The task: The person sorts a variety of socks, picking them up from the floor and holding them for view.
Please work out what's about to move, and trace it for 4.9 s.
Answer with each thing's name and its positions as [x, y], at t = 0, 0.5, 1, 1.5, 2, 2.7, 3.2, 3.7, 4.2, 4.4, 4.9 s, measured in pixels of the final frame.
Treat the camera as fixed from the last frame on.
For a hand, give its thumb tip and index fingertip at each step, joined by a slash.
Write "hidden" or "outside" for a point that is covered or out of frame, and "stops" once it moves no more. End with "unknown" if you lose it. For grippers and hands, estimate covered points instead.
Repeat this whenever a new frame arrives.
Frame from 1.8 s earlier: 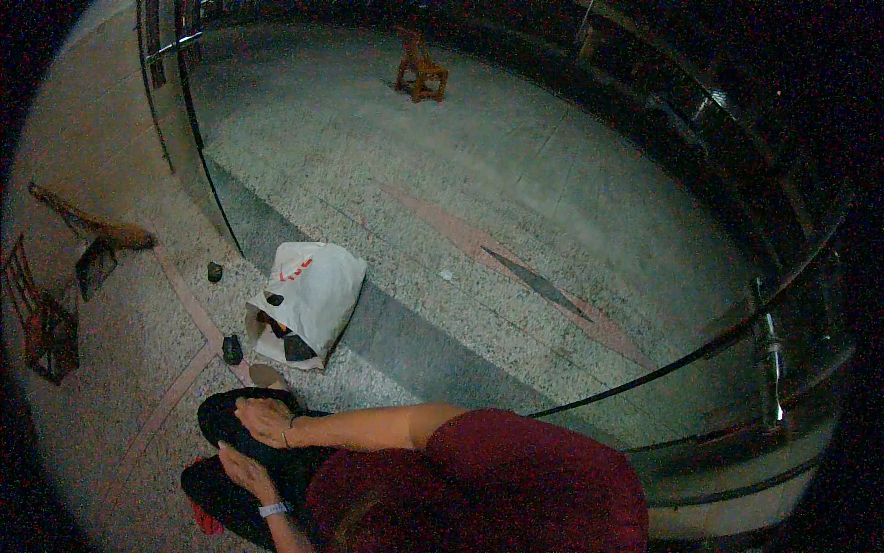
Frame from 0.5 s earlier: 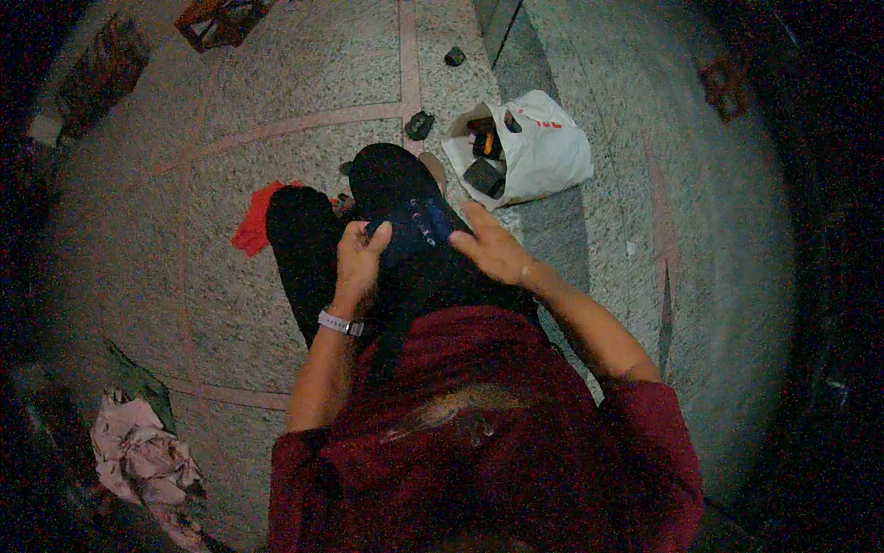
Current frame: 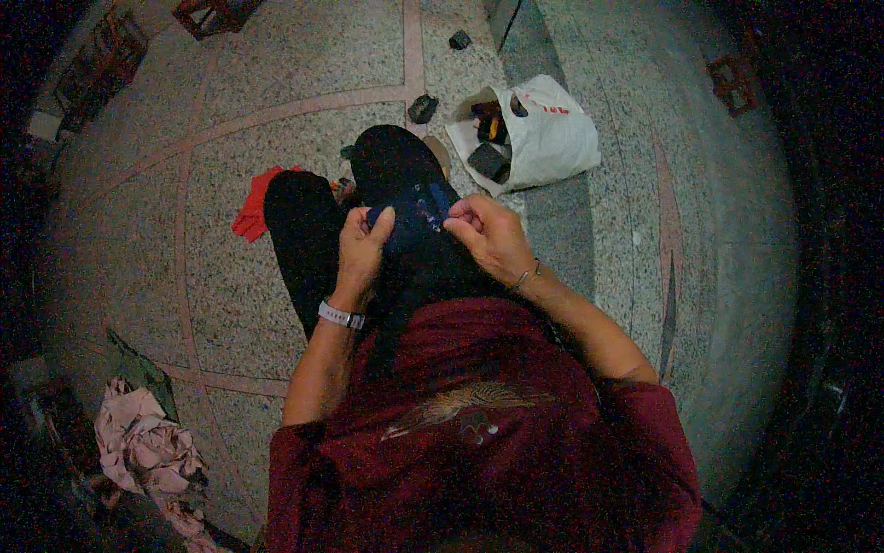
navy patterned socks: [413, 217] [371, 230] [366, 230] [367, 221] [392, 232] [420, 244] [449, 174] [442, 171] [405, 166] stops
left hand: [391, 210]/[384, 215] [376, 220]/[368, 222] [376, 221]/[365, 221] [385, 215]/[374, 217] [385, 216]/[389, 224] [371, 222]/[367, 227] [387, 153]/[379, 157] [344, 171]/[344, 173] [238, 210]/[243, 209] [235, 214]/[241, 211] [236, 231]/[243, 224]
right hand: [452, 223]/[457, 215] [452, 218]/[457, 219] [415, 188]/[431, 194] [426, 182]/[442, 186] [387, 233]/[385, 185] [412, 249]/[412, 227] [435, 195]/[430, 187] [477, 189]/[477, 191] [469, 198]/[469, 197] [470, 163]/[475, 168] [449, 187]/[450, 182]

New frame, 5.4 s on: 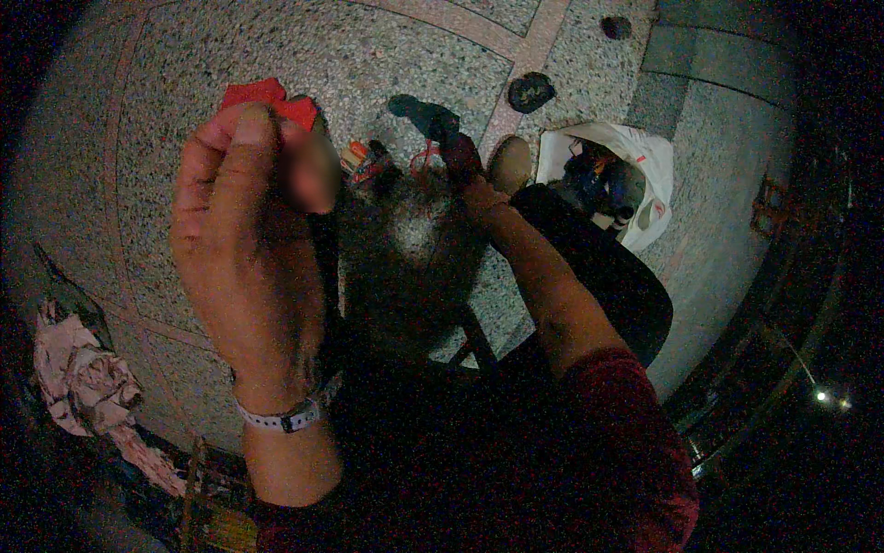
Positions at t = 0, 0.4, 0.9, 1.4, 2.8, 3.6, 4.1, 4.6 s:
dark green sock: [423, 116] [423, 116] [432, 114] [506, 64] [264, 121] outside [228, 39] [107, 135]
maroon sock: [460, 155] [444, 165] [431, 168] [509, 149] [447, 185] [419, 55] outside outside
left hand: [233, 123]/[267, 103] [276, 72]/[311, 73] [233, 114]/[260, 109] [453, 124]/[403, 53] outside/[390, 26] outside/[343, 11] outside outside/[272, 8]
right hand: [467, 201]/[470, 195] [459, 187]/[462, 181] [465, 145]/[468, 139] [469, 84]/[456, 73] [478, 178]/[484, 174] [451, 68]/[444, 58] [439, 78]/[428, 81] [376, 169]/[391, 157]

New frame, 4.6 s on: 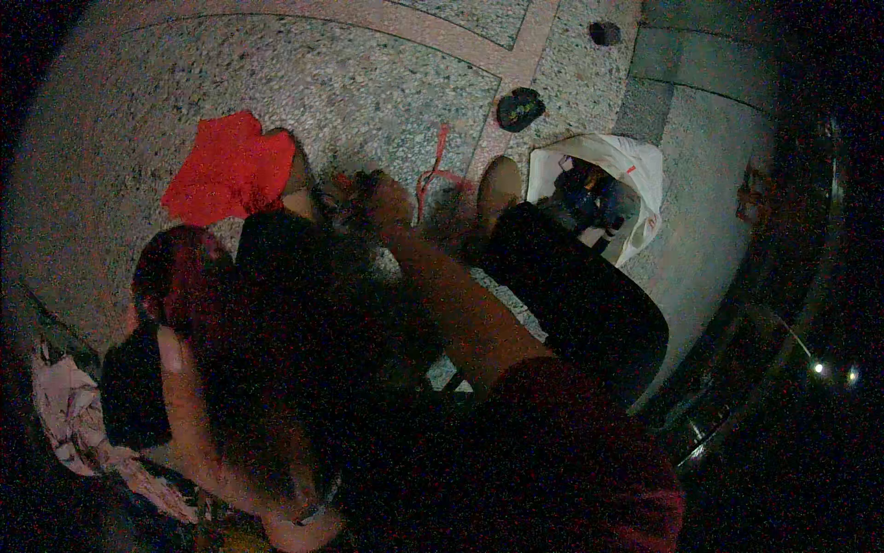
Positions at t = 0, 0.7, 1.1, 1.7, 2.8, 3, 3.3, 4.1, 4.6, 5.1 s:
dark green sock: [135, 391] [235, 253] [278, 161] [307, 113] [295, 194] [352, 219] [479, 254] [544, 536] [467, 472] outside
maroon sock: [191, 283] [366, 174] [380, 141] [386, 116] [392, 192] [394, 205] [489, 229] [448, 405] [432, 458] [444, 486]
multicolored striped sock bundle: [354, 198] [536, 197] hidden hidden hidden hidden hidden hidden hidden hidden
dark sock with yellow lettering: [519, 109] [519, 109] [519, 109] [517, 104] [572, 63] [584, 78] [634, 135] [643, 449] outside outside
gray cartoon bird socks: [604, 33] [604, 33] [604, 33] [604, 33] [558, 42] [571, 44] [629, 91] [648, 392] [563, 528] outside
left hand: [187, 308]/[188, 274] [349, 188]/[303, 148] [407, 124]/[335, 110] [423, 74]/[342, 75] [391, 133]/[327, 131] [458, 174]/[382, 150] [527, 249]/[493, 199] [578, 503]/[571, 480] [529, 490]/[549, 469] [532, 548]/[535, 533]
right hand: [352, 200]/[366, 179] [540, 199]/[540, 187] [581, 206]/[582, 195] [500, 129]/[491, 105] [560, 61]/[559, 46] [572, 81]/[557, 50] [623, 130]/[595, 75] [654, 432]/[673, 316] [583, 527]/[604, 475] [588, 536]/[590, 514]

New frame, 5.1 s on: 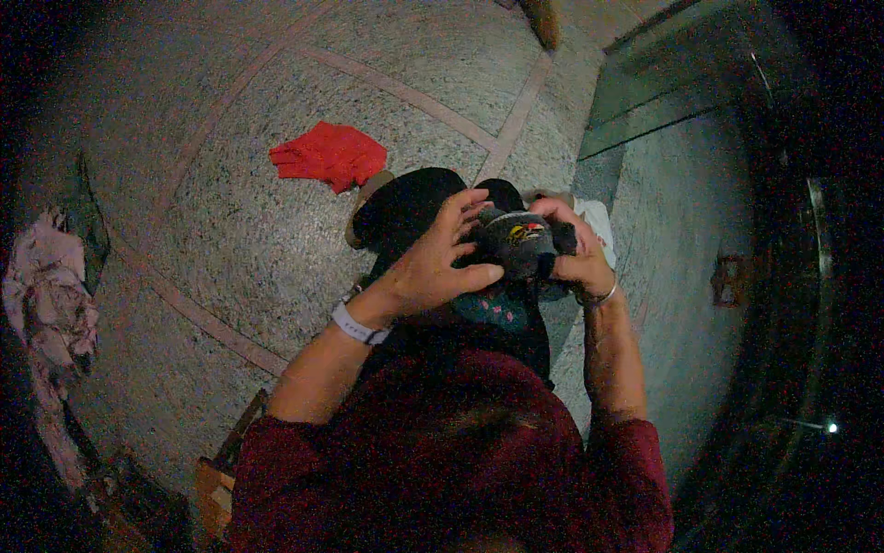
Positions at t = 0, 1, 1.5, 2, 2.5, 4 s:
dark sock with yellow lettering: [559, 246] [460, 309] stops
gray cartoon bird socks: [515, 239] [495, 257] [481, 255] [506, 251] [494, 235] [486, 244]
left hand: [497, 274]/[487, 207] [469, 249]/[471, 217] [437, 243]/[442, 217] [460, 245]/[451, 226] [437, 195]/[438, 191] [453, 222]/[447, 224]
right hand: [550, 272]/[529, 217] [494, 283]/[501, 234] [471, 273]/[493, 255] [510, 244]/[524, 235] [512, 228]/[524, 223] [531, 237]/[533, 228]

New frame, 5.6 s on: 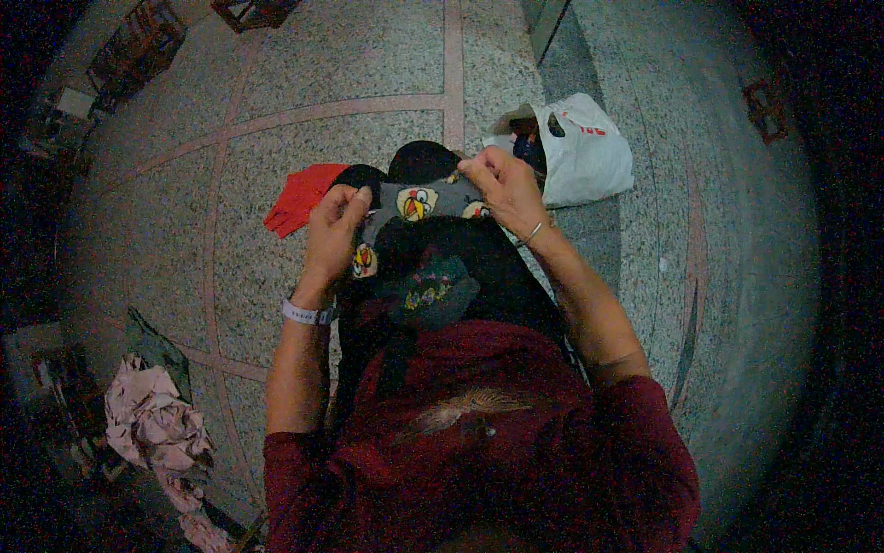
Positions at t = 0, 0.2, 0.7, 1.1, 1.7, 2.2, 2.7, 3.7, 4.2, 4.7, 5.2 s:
gray cartoon bird socks: [413, 205] [412, 195] [396, 198] [376, 185] [353, 164] [338, 175] [327, 175] [368, 162] [359, 150] [384, 160] [391, 166]
left hand: [364, 192]/[365, 204] [364, 187]/[366, 195] [326, 174]/[337, 176] [351, 169]/[349, 156] [326, 166]/[335, 150] [337, 174]/[337, 165] [319, 173]/[313, 159] [326, 167]/[331, 164] [317, 162]/[319, 156] [347, 172]/[353, 165] [359, 181]/[360, 164]
right hand: [476, 156]/[483, 166] [477, 161]/[482, 162] [438, 180]/[432, 168] [399, 172]/[397, 159] [369, 156]/[355, 139] [354, 171]/[335, 159] [335, 162]/[325, 153] [378, 133]/[380, 136] [393, 125]/[391, 119] [445, 162]/[427, 152] [446, 179]/[426, 170]

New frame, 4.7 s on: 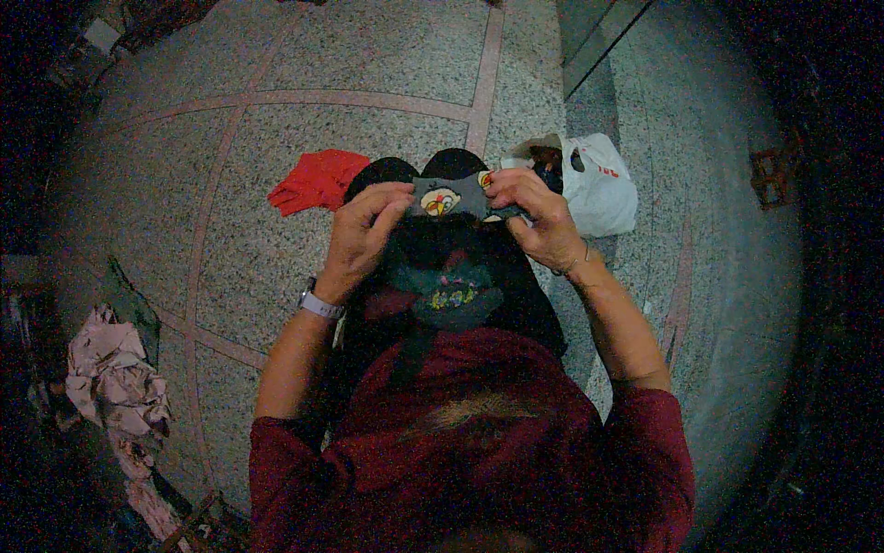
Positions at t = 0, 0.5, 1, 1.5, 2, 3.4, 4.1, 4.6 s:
left hand: [401, 205]/[408, 196] [404, 213]/[410, 194] [414, 200]/[400, 177] [412, 218]/[394, 202] [420, 260]/[438, 218] [402, 262]/[436, 211] [398, 267]/[439, 212] [405, 258]/[440, 198]
right hand: [517, 214]/[503, 201] [507, 229]/[490, 217] [492, 193]/[493, 177] [492, 201]/[498, 184] [473, 194]/[469, 172] [481, 207]/[467, 182] [501, 159]/[502, 156] [478, 179]/[477, 172]

